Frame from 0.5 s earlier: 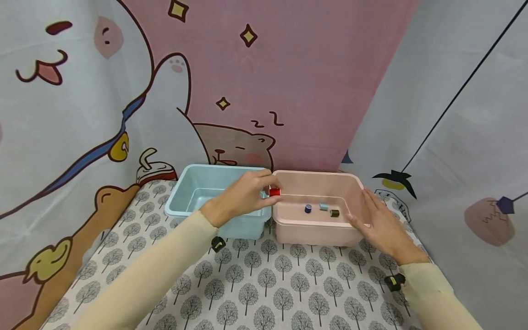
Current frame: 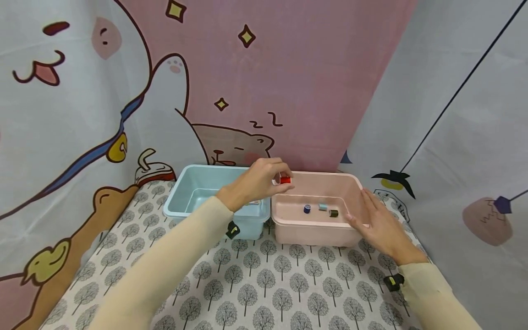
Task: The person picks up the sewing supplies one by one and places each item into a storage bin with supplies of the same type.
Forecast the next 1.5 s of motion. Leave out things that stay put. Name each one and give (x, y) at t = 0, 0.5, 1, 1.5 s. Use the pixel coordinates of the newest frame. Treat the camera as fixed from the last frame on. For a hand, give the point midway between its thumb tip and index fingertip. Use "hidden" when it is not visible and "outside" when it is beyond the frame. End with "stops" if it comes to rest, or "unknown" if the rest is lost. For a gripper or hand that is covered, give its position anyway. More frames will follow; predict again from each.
red thread spool: (285, 181) (295, 171) (299, 171) (293, 207)
left hand: (299, 184) (308, 175) stops

